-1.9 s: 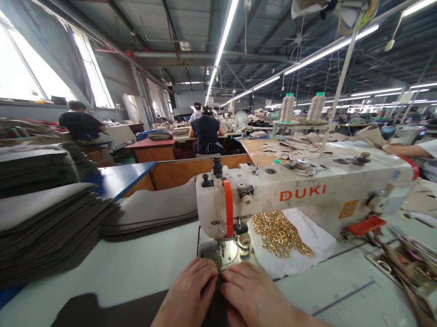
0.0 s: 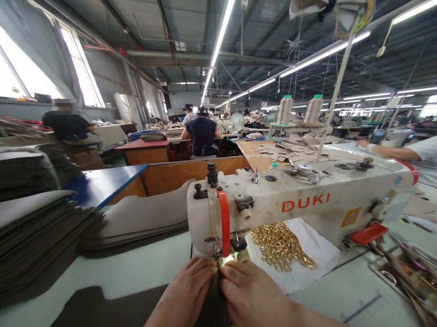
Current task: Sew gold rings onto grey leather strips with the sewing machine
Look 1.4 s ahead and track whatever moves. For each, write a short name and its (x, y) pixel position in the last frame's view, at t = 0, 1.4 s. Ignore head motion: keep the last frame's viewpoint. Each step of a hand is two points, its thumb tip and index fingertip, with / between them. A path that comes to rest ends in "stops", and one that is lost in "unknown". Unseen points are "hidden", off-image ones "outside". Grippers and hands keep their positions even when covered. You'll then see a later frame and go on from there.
left hand: (211, 272)/(223, 274) (202, 285)/(217, 272)
right hand: (223, 300)/(222, 292) (225, 318)/(223, 312)

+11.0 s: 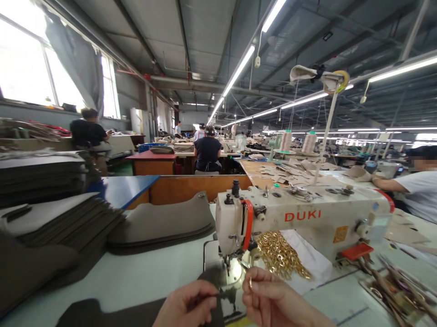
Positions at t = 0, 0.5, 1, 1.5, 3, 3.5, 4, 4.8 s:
dark grey leather panel: (143, 314) (143, 314) (143, 314) (143, 314) (143, 314) (143, 314) (143, 314) outside
gold ring: (251, 284) (228, 297) (227, 303) (223, 299) (217, 305) (218, 300) (221, 305) hidden
right hand: (250, 291)/(249, 280) (229, 309)/(229, 300) (226, 305)/(225, 300) (226, 303)/(222, 298) (227, 310)/(222, 313) (223, 309)/(222, 310) (227, 310)/(225, 315) (219, 297)/(226, 309)

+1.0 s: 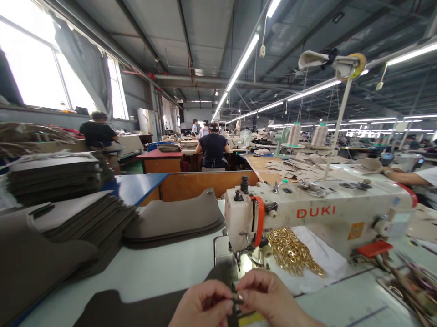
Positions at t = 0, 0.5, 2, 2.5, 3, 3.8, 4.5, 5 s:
dark grey leather panel: (157, 311) (157, 311) (157, 311) (157, 311) (157, 311) outside stops
gold ring: (240, 298) (236, 293) (230, 299) (231, 294) (234, 299) hidden hidden hidden
left hand: (237, 305)/(231, 308) (235, 300)/(227, 304) (225, 308)/(221, 305) (234, 303)/(223, 297) (224, 300)/(222, 296) (228, 295)/(235, 305) (227, 292)/(234, 306) (229, 290)/(235, 302)
right hand: (239, 299)/(237, 294) (239, 297)/(235, 292) (240, 304)/(236, 307) (236, 303)/(235, 304) (240, 304)/(239, 309) (231, 291)/(239, 303) (245, 298)/(244, 307) (244, 301)/(244, 309)

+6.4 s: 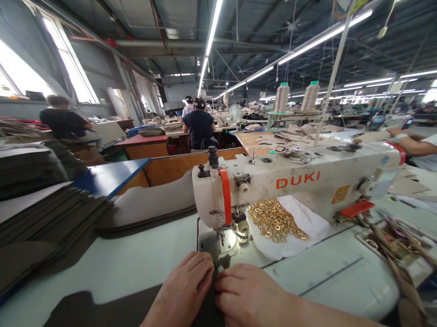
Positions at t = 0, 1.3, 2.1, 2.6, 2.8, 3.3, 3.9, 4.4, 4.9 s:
dark grey leather panel: (137, 309) (143, 300) (162, 271) (161, 273) (161, 272) (156, 283) (153, 289) (157, 282) (159, 280)
left hand: (211, 265)/(216, 276) (210, 261)/(221, 266) (218, 239)/(225, 243) (220, 238)/(225, 242) (220, 239)/(225, 243) (219, 242)/(227, 246) (212, 252)/(224, 246) (217, 251)/(224, 246) (216, 248)/(223, 241)
right hand: (217, 318)/(220, 308) (225, 286)/(221, 280) (228, 262)/(227, 261) (228, 262)/(228, 262) (227, 262)/(228, 261) (228, 266)/(227, 263) (228, 269)/(228, 267) (228, 265)/(228, 264) (228, 263)/(227, 260)

